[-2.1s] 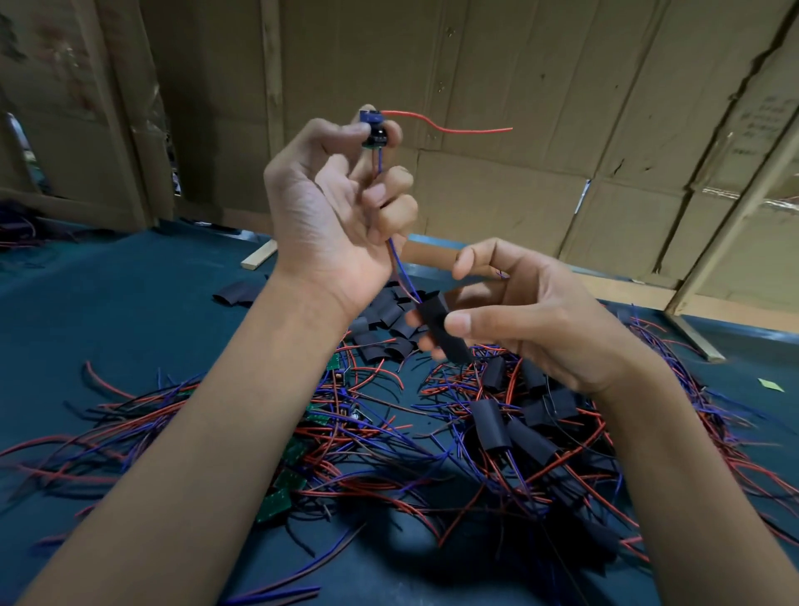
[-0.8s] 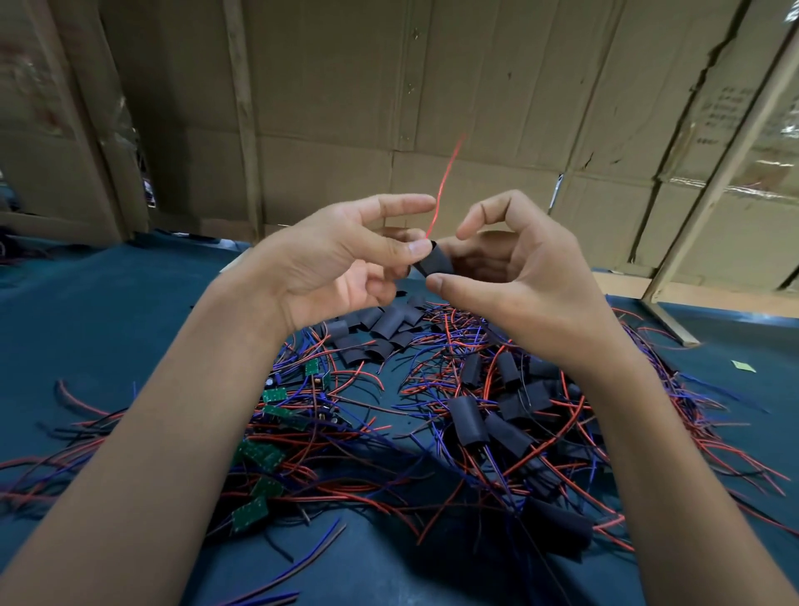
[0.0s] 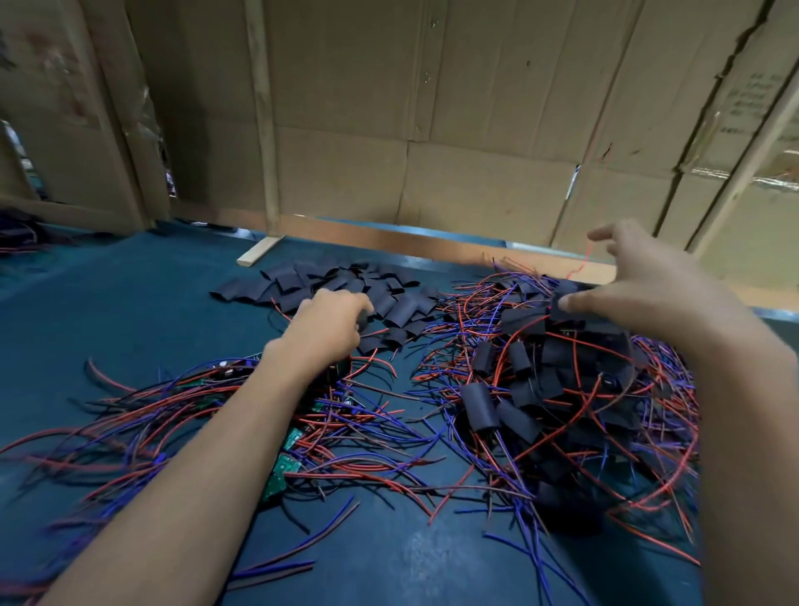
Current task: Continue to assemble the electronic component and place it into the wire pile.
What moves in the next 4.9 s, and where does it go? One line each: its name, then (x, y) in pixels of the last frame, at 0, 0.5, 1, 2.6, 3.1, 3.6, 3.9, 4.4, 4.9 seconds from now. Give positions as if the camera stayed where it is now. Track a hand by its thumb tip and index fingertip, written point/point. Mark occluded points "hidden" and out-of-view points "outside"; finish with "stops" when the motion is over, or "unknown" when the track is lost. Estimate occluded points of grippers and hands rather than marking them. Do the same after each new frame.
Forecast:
green circuit board with wires: hidden hidden hidden hidden hidden (529, 206) (504, 218) (494, 218) (479, 218)
black heat shrink tube: hidden (308, 178) (411, 261) hidden hidden (493, 219) (467, 228) (470, 226) (466, 218)
left hand: (351, 324)/(367, 309) (315, 177)/(325, 166) (416, 271)/(429, 220) unknown
right hand: (556, 303)/(583, 245) (330, 412)/(315, 394) (281, 436)/(301, 418) unknown

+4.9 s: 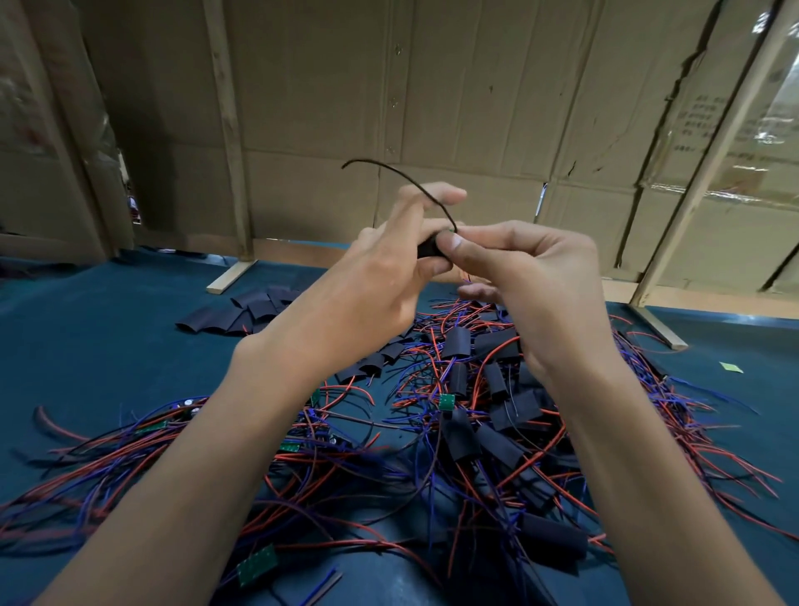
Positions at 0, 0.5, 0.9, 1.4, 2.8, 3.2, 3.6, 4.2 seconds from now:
black heat shrink tube: (432, 245) (448, 258) (548, 333) (541, 355) stops
small circuit board with wires: (446, 401) (446, 401) (446, 401) hidden (453, 304) (482, 290) (466, 300) hidden
black heat shrink tube: hidden hidden hidden hidden (378, 293) (408, 266) (367, 214) (351, 223)
left hand: (433, 263)/(449, 202) (459, 264)/(444, 174) (370, 364)/(360, 349) (381, 376)/(376, 338) (375, 282)/(398, 271) (402, 237)/(421, 250) (350, 185)/(385, 206) (337, 194)/(370, 220)
right hand: (450, 241)/(448, 236) (483, 244)/(480, 247) (533, 282)/(538, 275) (429, 382)/(437, 378) (448, 294)/(437, 291) (480, 261)/(456, 263) (452, 256)/(426, 246) (447, 246)/(434, 262)

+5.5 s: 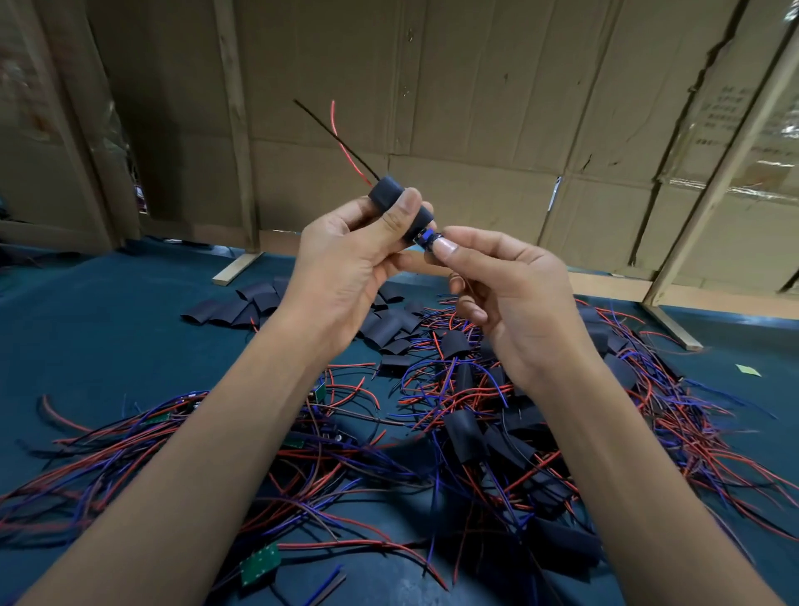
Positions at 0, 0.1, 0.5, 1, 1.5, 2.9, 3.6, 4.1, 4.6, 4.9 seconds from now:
black heat shrink tube: (399, 207) (401, 209) (406, 223) (506, 197) (568, 315) (568, 315) hidden hidden hidden hidden
small circuit board with wires: hidden hidden hidden hidden hidden (355, 444) (492, 226) (514, 213) (488, 236) (522, 201)
black heat shrink tube: hidden hidden hidden hidden hidden (349, 261) (395, 301) (421, 283) (454, 334) (456, 339)
left hand: (410, 198)/(421, 205) (408, 195)/(418, 208) (416, 215)/(424, 226) (432, 254)/(430, 249) (396, 371)/(402, 348) (360, 277)/(351, 284) (394, 323)/(406, 302) (417, 304)/(428, 275) (448, 356)/(463, 328) (445, 363)/(463, 332)
right hand: (441, 251)/(439, 242) (443, 251)/(450, 243) (443, 246)/(434, 241) (530, 201)/(538, 214) (553, 254)/(568, 237) (347, 462)/(327, 453) (485, 253)/(485, 205) (504, 236)/(519, 201) (489, 268)/(498, 221) (515, 232)/(524, 189)

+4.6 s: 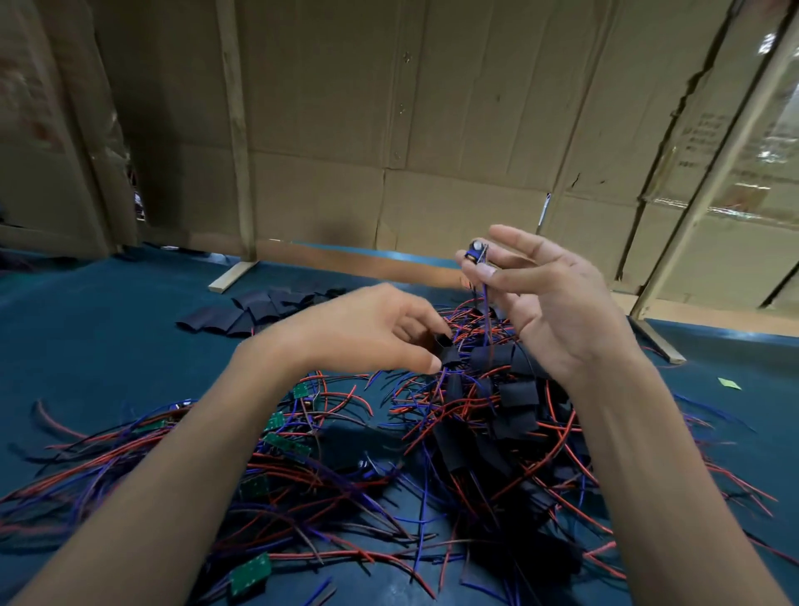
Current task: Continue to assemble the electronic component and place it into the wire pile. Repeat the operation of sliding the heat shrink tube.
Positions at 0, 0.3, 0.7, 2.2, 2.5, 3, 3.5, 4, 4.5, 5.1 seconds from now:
small circuit board with wires: (477, 252) (508, 221) (516, 227) (510, 230) (484, 259) (484, 221) (468, 241) (450, 265) (445, 257) hidden
black heat shrink tube: (443, 346) (445, 351) (456, 345) (438, 283) (423, 258) (409, 234) (428, 263) (417, 276) (426, 260) hidden
left hand: (438, 367)/(452, 340) (434, 374)/(452, 344) (444, 367)/(462, 336) (440, 307)/(456, 281) (427, 270)/(441, 253) (418, 249)/(436, 214) (430, 284)/(451, 242) (420, 294)/(449, 257) (428, 277)/(460, 234) (431, 476)/(466, 409)
right hand: (477, 283)/(486, 238) (501, 250)/(511, 209) (507, 253)/(518, 212) (484, 251)/(511, 221) (460, 274)/(462, 246) (471, 255)/(452, 228) (485, 261)/(454, 245) (449, 285)/(467, 266) (466, 259)/(451, 250) (467, 489)/(451, 457)

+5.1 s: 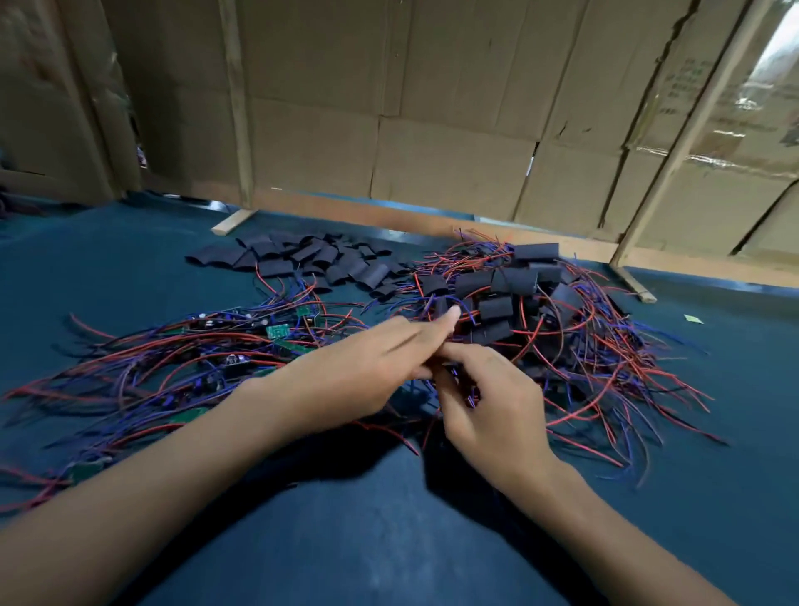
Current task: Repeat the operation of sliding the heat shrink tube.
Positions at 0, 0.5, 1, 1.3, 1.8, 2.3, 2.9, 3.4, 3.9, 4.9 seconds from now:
black heat shrink tube: hidden hidden (517, 293) (536, 313) (512, 329) (485, 319) (485, 319) (485, 319) hidden hidden
small circuit board with wires: hidden hidden hidden (360, 362) (360, 362) (361, 366) (362, 371) (299, 222) (427, 337) (501, 362)
left hand: (416, 366)/(446, 308) (409, 391)/(472, 335) (356, 296)/(360, 237) (304, 321)/(294, 317) (315, 329)/(333, 301) (374, 371)/(383, 358) (359, 374)/(376, 367) (290, 229)/(296, 227) (415, 326)/(420, 349) (320, 344)/(325, 344)
right hand: (446, 373)/(433, 348) (421, 378)/(443, 340) (530, 317)/(543, 305) (543, 332)/(549, 320) (529, 341)/(535, 320) (508, 345)/(497, 331) (456, 376)/(440, 356) (454, 370)/(435, 359) (443, 371)/(441, 324) (494, 345)/(474, 320)

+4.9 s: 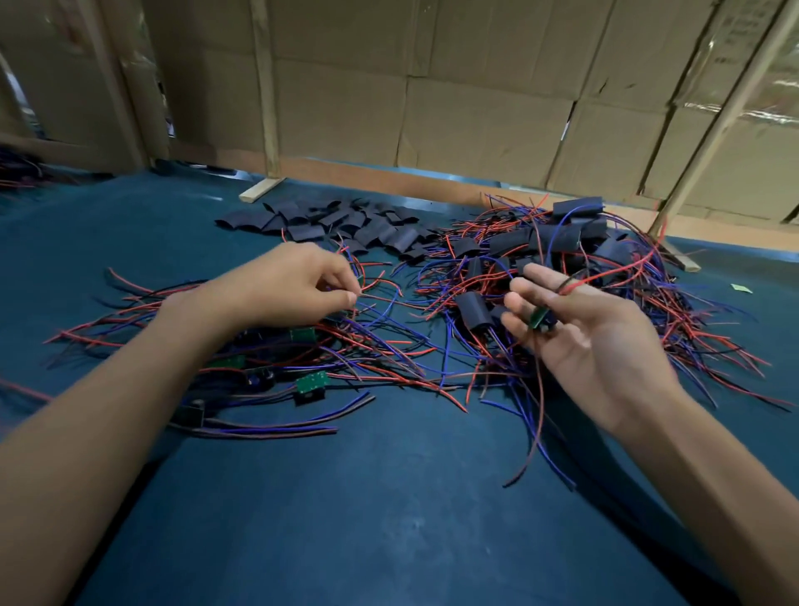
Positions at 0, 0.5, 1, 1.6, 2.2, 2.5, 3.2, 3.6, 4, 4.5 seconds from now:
small circuit board with wires: (542, 320) (576, 322) (578, 332) (532, 368) hidden hidden hidden hidden hidden hidden
black heat shrink tube: hidden hidden hidden hidden (418, 233) (463, 314) (443, 301) (434, 294) (435, 303) (462, 322)
left hand: (355, 299)/(359, 300) (341, 356)/(359, 339) (330, 295)/(341, 299) (418, 247)/(406, 239) (411, 254)/(399, 245) (466, 343)/(468, 304) (445, 329)/(438, 284) (425, 318)/(432, 266) (426, 325)/(438, 277) (441, 321)/(447, 308)
right hand: (538, 297)/(516, 273) (578, 256)/(531, 259) (567, 263)/(533, 267) (495, 323)/(476, 316) (499, 325)/(487, 288) (531, 301)/(514, 290) (534, 289)/(524, 303) (502, 317)/(506, 328) (504, 326)/(514, 342) (483, 318)/(482, 313)

